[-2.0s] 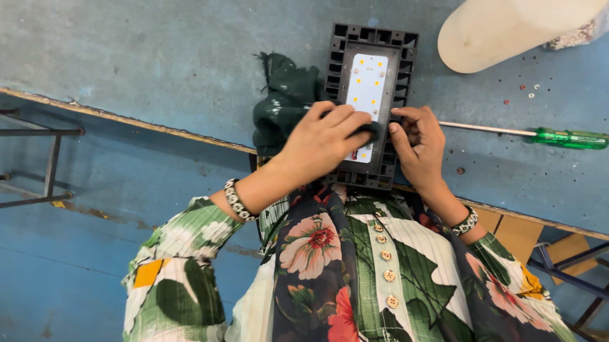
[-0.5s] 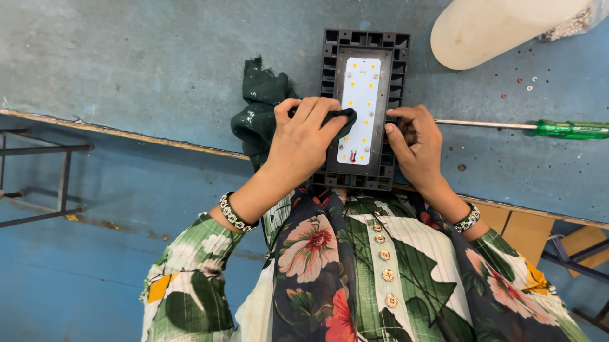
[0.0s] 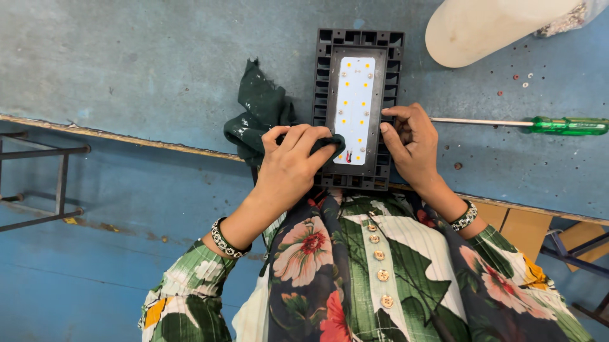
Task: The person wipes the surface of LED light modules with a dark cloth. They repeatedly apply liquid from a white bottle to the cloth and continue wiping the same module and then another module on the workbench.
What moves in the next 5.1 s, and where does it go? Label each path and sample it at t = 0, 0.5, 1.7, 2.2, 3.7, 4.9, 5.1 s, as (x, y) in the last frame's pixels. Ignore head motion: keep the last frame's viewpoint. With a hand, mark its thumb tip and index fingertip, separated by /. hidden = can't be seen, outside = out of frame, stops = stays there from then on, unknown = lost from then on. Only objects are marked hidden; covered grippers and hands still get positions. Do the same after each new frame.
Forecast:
dark green cloth: (264, 122) (278, 122) (286, 131) (286, 129) (291, 135) (287, 130) (285, 134)
left hand: (317, 154)/(331, 146) (338, 155)/(341, 141) (346, 169)/(354, 151) (352, 173)/(354, 150) (357, 179)/(363, 159) (343, 182)/(334, 153) (347, 190)/(339, 160)

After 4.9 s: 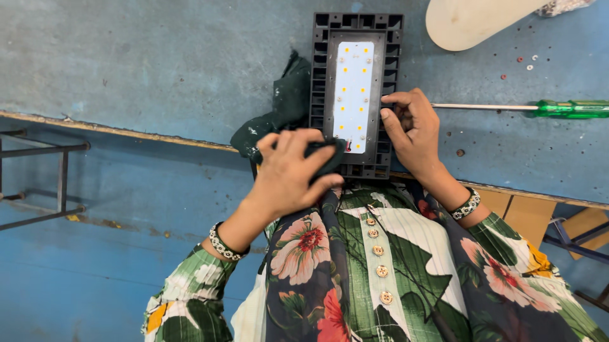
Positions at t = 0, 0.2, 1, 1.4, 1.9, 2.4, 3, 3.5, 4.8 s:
dark green cloth: (282, 122) (281, 126) (282, 136) (286, 130) (282, 119) (290, 114) (288, 110) (290, 114) (280, 112)
left hand: (340, 174)/(331, 144) (345, 182)/(336, 151) (339, 183)/(339, 161) (354, 175)/(349, 152) (344, 155)/(348, 151) (334, 161)/(330, 148) (323, 160)/(321, 147) (339, 150)/(331, 128) (346, 131)/(349, 108)

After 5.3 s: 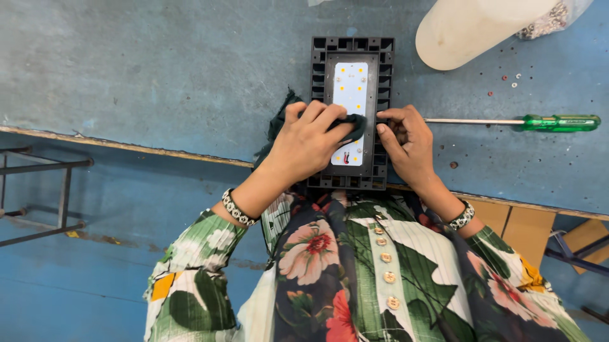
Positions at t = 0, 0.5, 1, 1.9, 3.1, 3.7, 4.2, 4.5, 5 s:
dark green cloth: (282, 123) (285, 127) (281, 130) (281, 130) (315, 116) (299, 120) stops
left hand: (342, 139)/(350, 126) (345, 135)/(351, 123) (341, 146)/(349, 131) (344, 140)/(349, 125) (325, 122)/(332, 107) (318, 151)/(329, 142) (313, 134)/(325, 123) (338, 124)/(337, 106) (335, 132)/(337, 112)

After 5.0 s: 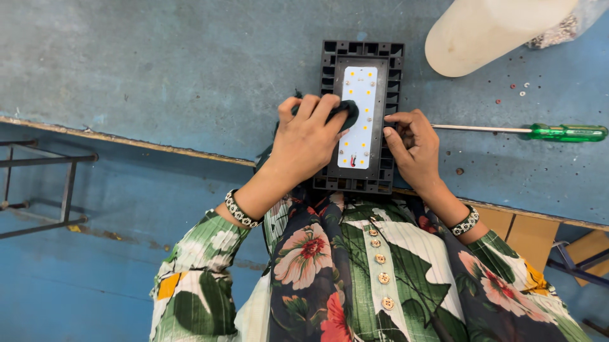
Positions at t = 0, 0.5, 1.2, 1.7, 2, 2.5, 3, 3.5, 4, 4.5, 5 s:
dark green cloth: (304, 122) (288, 124) (287, 119) (289, 114) (284, 115) (286, 113) (288, 114) (288, 115) (283, 112) (281, 112) (284, 124)
left hand: (341, 132)/(343, 113) (366, 119)/(355, 91) (362, 101)/(352, 80) (369, 101)/(361, 77) (362, 115)/(357, 87) (370, 99)/(365, 73) (368, 100)/(360, 76) (343, 118)/(341, 99) (351, 98)/(345, 82) (354, 86)/(349, 72) (329, 82)/(343, 73)

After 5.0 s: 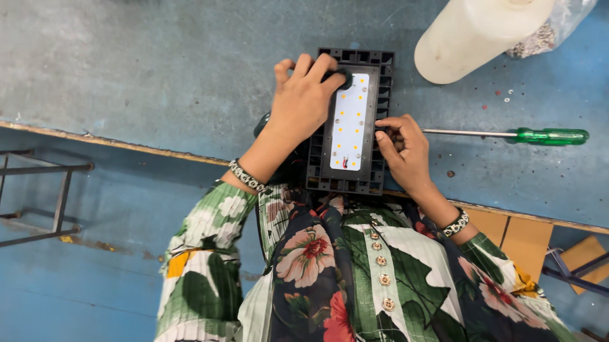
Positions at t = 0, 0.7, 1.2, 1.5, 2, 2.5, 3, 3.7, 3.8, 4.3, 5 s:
dark green cloth: (282, 131) (279, 137) (289, 144) (275, 131) (275, 130) (275, 128) (283, 129) (286, 134) (287, 132) (283, 133) (281, 131)
left hand: (324, 91)/(338, 82) (321, 93)/(330, 88) (320, 85)/(335, 82) (329, 104)/(329, 99) (330, 107)/(338, 98) (325, 120)/(334, 116) (337, 133)/(337, 131) (338, 164)/(344, 160) (342, 161)/(350, 158) (329, 160)/(340, 157) (325, 161)/(335, 153)

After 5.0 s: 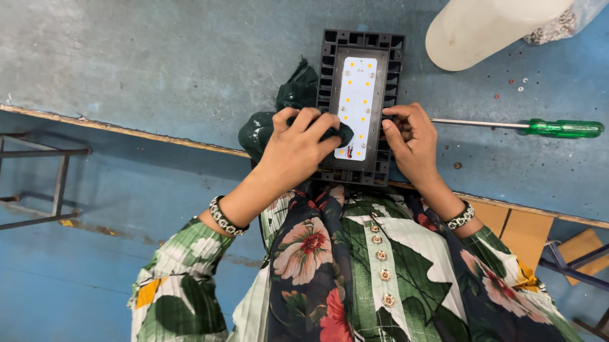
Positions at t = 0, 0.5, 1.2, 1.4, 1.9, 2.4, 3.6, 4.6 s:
dark green cloth: (279, 114) (281, 112) (278, 111) (279, 111) (280, 105) (287, 130) (273, 115) (261, 118)
left hand: (326, 147)/(337, 139) (316, 147)/(326, 142) (334, 120)/(349, 122) (338, 124)/(349, 127) (346, 129)/(351, 134) (318, 99)/(313, 94) (324, 96)/(323, 88) (317, 99)/(314, 88)
right hand: (385, 120)/(387, 112) (384, 122)/(387, 113) (385, 120)/(387, 112) (385, 120)/(387, 112) (385, 122)/(387, 113) (385, 123)/(387, 115) (369, 135)/(368, 131) (365, 133)/(354, 129)

